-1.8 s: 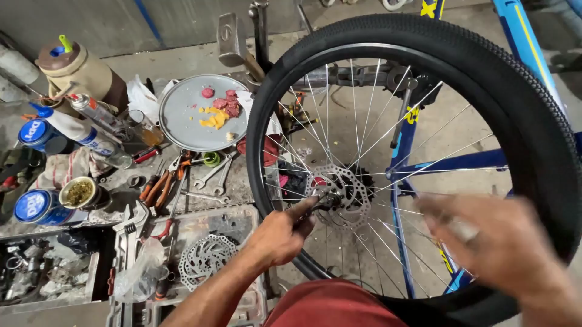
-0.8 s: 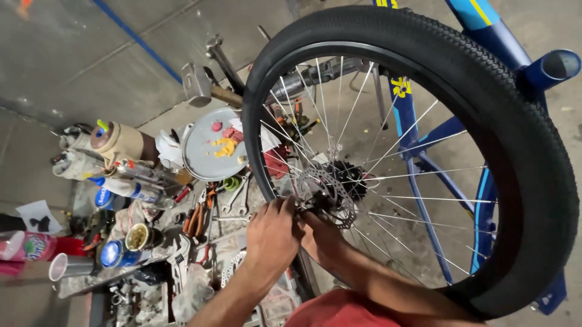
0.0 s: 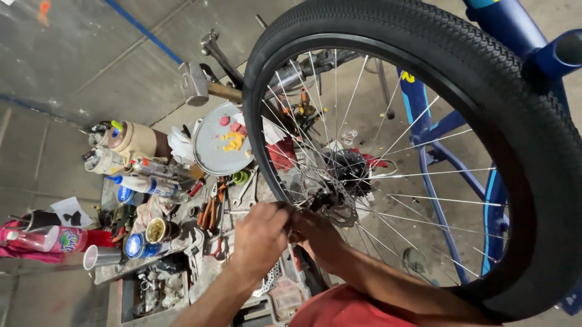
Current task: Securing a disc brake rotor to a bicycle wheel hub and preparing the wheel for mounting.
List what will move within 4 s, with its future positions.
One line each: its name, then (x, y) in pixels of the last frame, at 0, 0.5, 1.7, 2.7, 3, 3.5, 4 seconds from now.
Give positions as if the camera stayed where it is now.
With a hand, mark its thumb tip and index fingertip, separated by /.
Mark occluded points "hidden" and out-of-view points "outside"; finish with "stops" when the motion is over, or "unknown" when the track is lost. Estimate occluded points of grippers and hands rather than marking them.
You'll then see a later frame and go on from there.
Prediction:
folding hex key multi-tool: (290, 223) (283, 225) (279, 232) (284, 234) (277, 222) (292, 219) (288, 218)
left hand: (279, 220)/(288, 217) (287, 222)/(285, 235) (287, 236)/(287, 222) (291, 212)/(294, 220) (295, 222)/(296, 204) (286, 225)/(288, 227) (293, 217)/(288, 211)
right hand: (290, 215)/(291, 230) (300, 215)/(284, 215) (300, 211)/(284, 219) (300, 210)/(289, 223) (299, 208)/(291, 224) (299, 207)/(297, 219) (300, 207)/(297, 225)

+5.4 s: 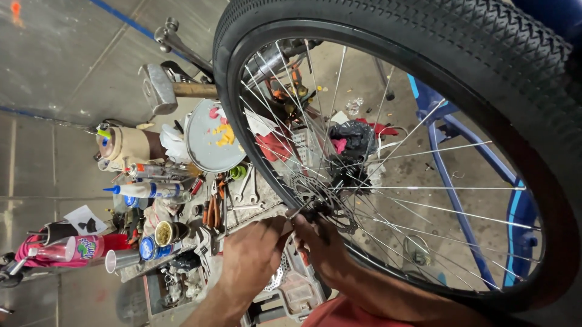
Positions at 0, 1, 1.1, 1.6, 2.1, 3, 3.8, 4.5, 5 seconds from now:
bicycle wheel with black tire and disc rotor: (377, 163) (373, 163) (375, 164) (366, 169) (362, 168) (380, 165) (383, 164) (380, 170) (384, 167)
folding hex key multi-tool: (284, 229) (300, 231) (305, 231) (286, 231) (302, 264) (309, 246) (313, 231) (300, 253) (300, 250)
left hand: (259, 245)/(273, 246) (299, 210)/(300, 232) (301, 213)/(305, 233) (295, 219)/(300, 237) (304, 260)/(320, 246) (317, 245)/(320, 232) (299, 241)/(303, 243) (317, 265)/(307, 234) (304, 245)/(302, 263)
right hand: (299, 219)/(297, 236) (315, 229)/(307, 241) (316, 234)/(302, 236) (323, 237)/(322, 245) (343, 266)/(348, 289) (329, 253)/(316, 232) (327, 224)/(317, 237) (310, 246)/(296, 238) (313, 241)/(306, 246)

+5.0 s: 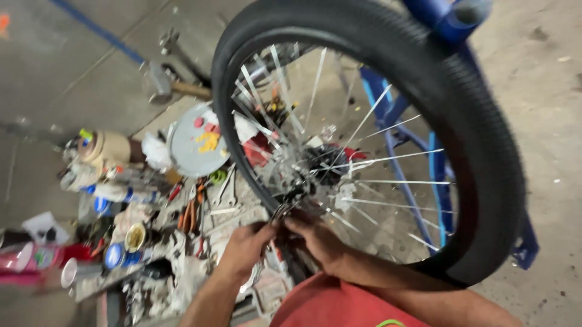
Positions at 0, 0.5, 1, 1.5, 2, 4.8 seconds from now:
bicycle wheel with black tire and disc rotor: (346, 154) (353, 157) (342, 163) (342, 166) (341, 165) (344, 169)
folding hex key multi-tool: (273, 227) (266, 231) (269, 245) (258, 235) (268, 242) hidden
left hand: (276, 222)/(274, 241) (278, 232)/(277, 226) (280, 221)/(273, 258) (272, 226)/(270, 223) (280, 241)/(281, 220) unknown
right hand: (285, 219)/(278, 225) (298, 220)/(277, 221) (280, 221)/(273, 228) (282, 215)/(277, 225) (280, 215)/(277, 228) (286, 219)/(277, 223)

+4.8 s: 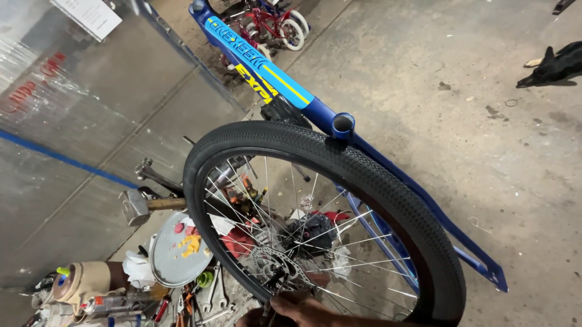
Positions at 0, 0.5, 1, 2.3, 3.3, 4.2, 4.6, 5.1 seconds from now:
bicycle wheel with black tire and disc rotor: (314, 236) (313, 239) (316, 232) (323, 216) (318, 213) (323, 209) stops
folding hex key multi-tool: hidden hidden (265, 311) (277, 293) hidden outside outside outside
right hand: (273, 300)/(266, 308) (269, 303)/(270, 320) (269, 296)/(263, 306) (295, 317)/(294, 324) outside outside outside outside

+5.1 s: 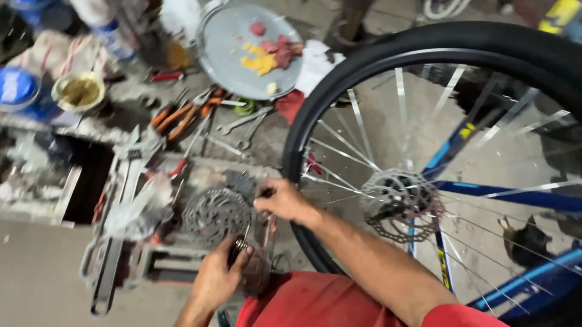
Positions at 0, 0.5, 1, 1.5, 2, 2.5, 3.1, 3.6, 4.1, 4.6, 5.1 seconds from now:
bicycle wheel with black tire and disc rotor: (432, 191) (423, 198) (418, 198) (427, 204) (440, 209) (411, 198) (421, 197) (419, 194) (420, 196) stops
folding hex key multi-tool: (238, 249) (286, 244) (352, 272) (386, 235) (394, 225) (365, 210) (377, 213) (397, 220) (397, 216) (384, 214) (383, 216)
left hand: (249, 249)/(242, 251) (297, 249)/(299, 232) (355, 283)/(358, 263) (398, 242)/(388, 231) (410, 229)/(396, 213) (357, 230)/(364, 212) (392, 228)/(384, 210) (415, 231)/(400, 242) (412, 219)/(393, 227) (404, 222)/(387, 206) (383, 226)/(374, 220)
right hand: (257, 205)/(257, 198) (332, 256)/(333, 251) (382, 261)/(383, 263) (401, 280)/(381, 268) (430, 290)/(408, 287) (390, 262)/(357, 237) (414, 232)/(388, 232) (405, 234)/(384, 242) (398, 246)/(381, 247) (400, 253)/(388, 248) (410, 257)/(387, 241)

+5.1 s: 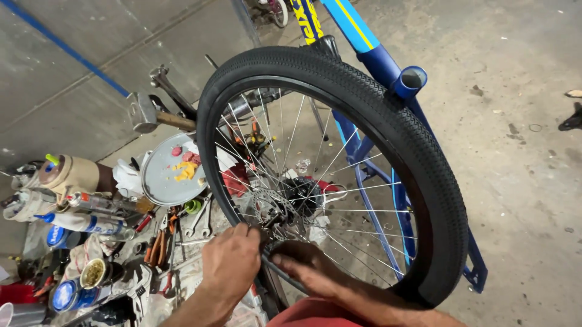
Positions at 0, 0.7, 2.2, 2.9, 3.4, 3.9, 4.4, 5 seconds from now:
folding hex key multi-tool: (255, 236) (255, 238) (261, 237) (255, 255) (249, 256) (252, 250) (250, 252) (254, 249)
left hand: (256, 245)/(252, 243) (266, 237)/(270, 245) (257, 250)/(254, 253) (267, 238)/(271, 260) (250, 232)/(265, 253) (267, 237)/(268, 259) (271, 247)/(270, 254) (262, 230)/(267, 250)
right hand: (273, 259)/(265, 254) (272, 264)/(264, 259) (273, 268)/(275, 280) (287, 287)/(286, 290) (287, 286)/(284, 287) (285, 284)/(290, 293) (287, 281)/(289, 289) (287, 281)/(282, 284)

